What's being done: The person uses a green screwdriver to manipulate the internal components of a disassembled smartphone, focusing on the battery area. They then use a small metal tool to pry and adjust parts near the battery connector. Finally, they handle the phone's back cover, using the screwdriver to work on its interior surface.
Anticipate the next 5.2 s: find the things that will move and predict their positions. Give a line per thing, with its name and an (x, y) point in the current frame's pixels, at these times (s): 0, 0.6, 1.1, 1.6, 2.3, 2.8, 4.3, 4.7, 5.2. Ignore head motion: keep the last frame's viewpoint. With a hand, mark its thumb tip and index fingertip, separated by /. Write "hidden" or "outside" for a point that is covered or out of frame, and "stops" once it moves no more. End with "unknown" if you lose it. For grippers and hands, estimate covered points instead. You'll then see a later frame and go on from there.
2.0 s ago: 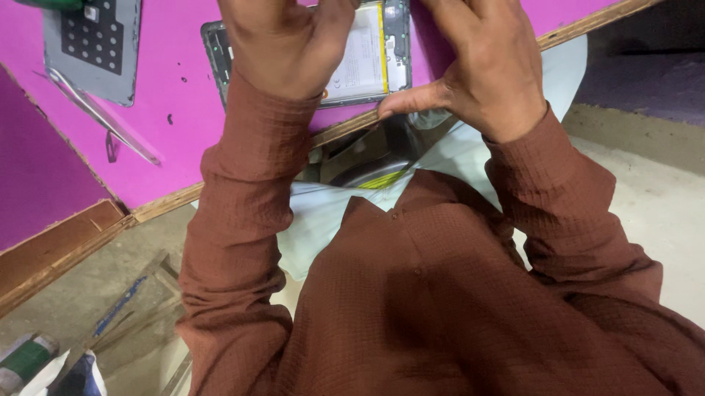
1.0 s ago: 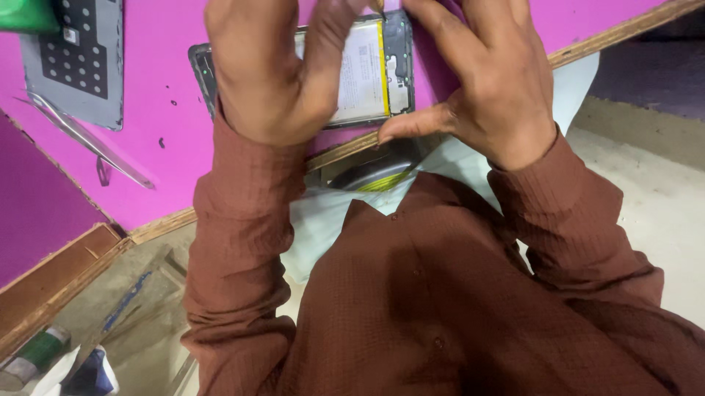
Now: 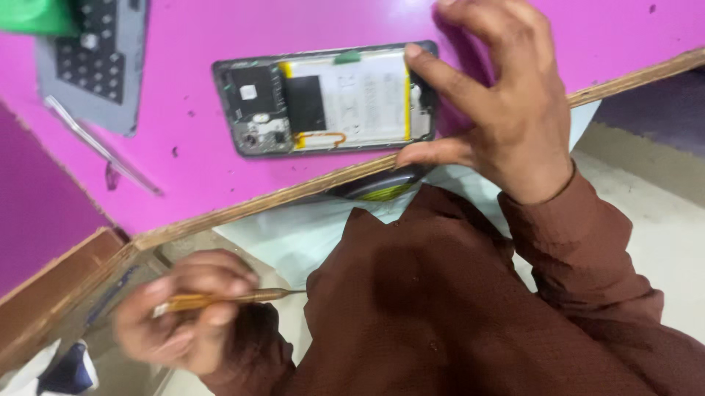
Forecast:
small gold precision screwdriver: (226, 298) (279, 218) (285, 214) (279, 280) (224, 43) (180, 41) stops
left hand: (216, 306)/(158, 276) (269, 218)/(253, 196) (266, 212)/(251, 194) (275, 320)/(249, 324) (219, 120)/(208, 115) (416, 173)/(353, 75) unknown
right hand: (402, 169)/(417, 69) (381, 164)/(403, 53) (396, 154)/(396, 100) (524, 170)/(600, 142) (500, 173)/(563, 147) (500, 174)/(539, 142) (415, 232)/(392, 193) (435, 205)/(410, 173) (438, 176)/(425, 123)

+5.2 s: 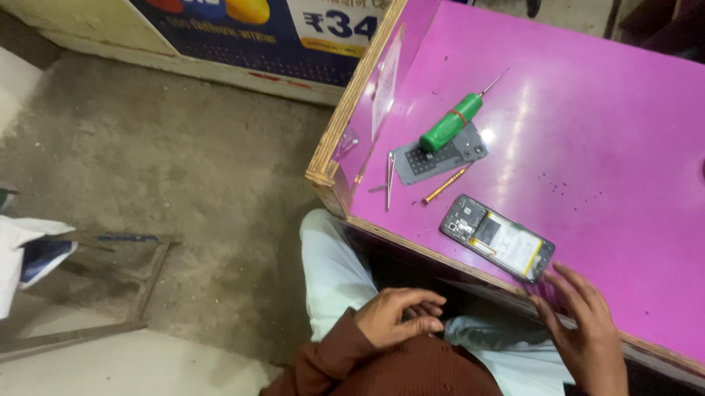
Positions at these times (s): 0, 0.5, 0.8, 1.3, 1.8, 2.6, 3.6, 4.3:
green electric screwdriver: (453, 121) (453, 121) (453, 121) (453, 121) (477, 100) (525, 288) (562, 358) (565, 370)
gray phone back cover: (439, 154) (439, 154) (439, 154) (439, 154) (482, 132) outside outside outside
left hand: (437, 325)/(443, 301) (452, 234)/(457, 224) (440, 151)/(434, 130) (445, 171)/(442, 170) (451, 112)/(447, 99) (473, 282)/(483, 264) (489, 353)/(500, 315) (480, 359)/(498, 322)
right hand: (536, 306)/(549, 275) (538, 289)/(545, 262) (527, 296)/(536, 269) (504, 145)/(521, 127) (476, 131)/(490, 127) (644, 259)/(646, 228) (682, 326)/(650, 285) (694, 346)/(658, 304)

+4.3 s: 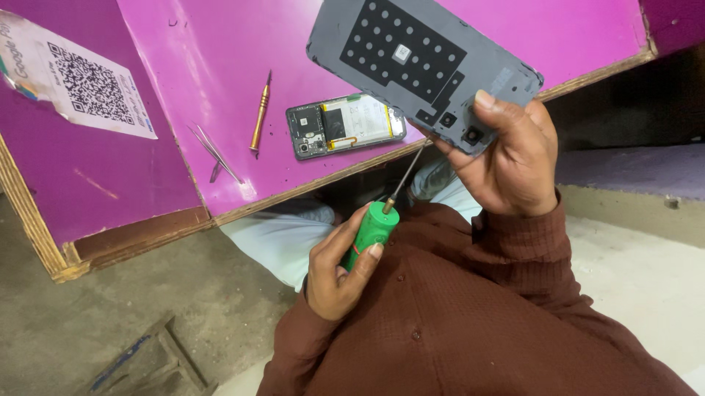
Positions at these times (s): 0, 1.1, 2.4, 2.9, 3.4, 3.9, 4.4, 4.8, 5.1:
green electric screwdriver: (371, 234) (368, 243) (337, 239) (338, 248) (346, 248) (335, 241) (327, 239) (319, 243) (327, 243)
gray phone back cover: (422, 66) (383, 81) (378, 99) (381, 99) (373, 106) (376, 107) (381, 104) (389, 101) (384, 110)
left hand: (377, 247)/(369, 203) (375, 260)/(368, 217) (344, 253)/(333, 214) (346, 266)/(335, 224) (355, 263)/(348, 221) (345, 254)/(332, 213) (333, 252)/(322, 214) (325, 255)/(316, 217) (334, 254)/(324, 216)
right hand: (490, 92)/(448, 78) (465, 96)/(425, 87) (474, 106)/(429, 88) (483, 115)/(442, 85) (469, 118)/(428, 95) (469, 120)/(429, 94) (477, 117)/(436, 90) (478, 120)/(445, 93) (467, 137)/(438, 86)

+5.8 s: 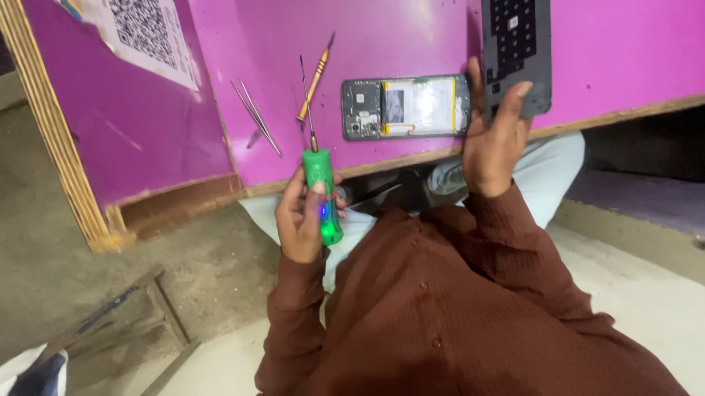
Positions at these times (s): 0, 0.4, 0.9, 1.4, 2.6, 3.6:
green electric screwdriver: (322, 192) (336, 194) (335, 196) (351, 168) (385, 238) (369, 230)
gray phone back cover: (515, 38) (488, 25) (537, 26) (436, 120) (436, 165) (410, 141)
left hand: (319, 184)/(317, 157) (339, 188)/(330, 161) (338, 194)/(336, 163) (378, 173)/(354, 127) (395, 249)/(389, 207) (378, 241)/(366, 200)
right hand: (530, 90)/(517, 58) (506, 74)/(500, 37) (567, 68)/(558, 48) (429, 174)/(433, 129) (552, 152)/(492, 136) (460, 168)/(436, 116)

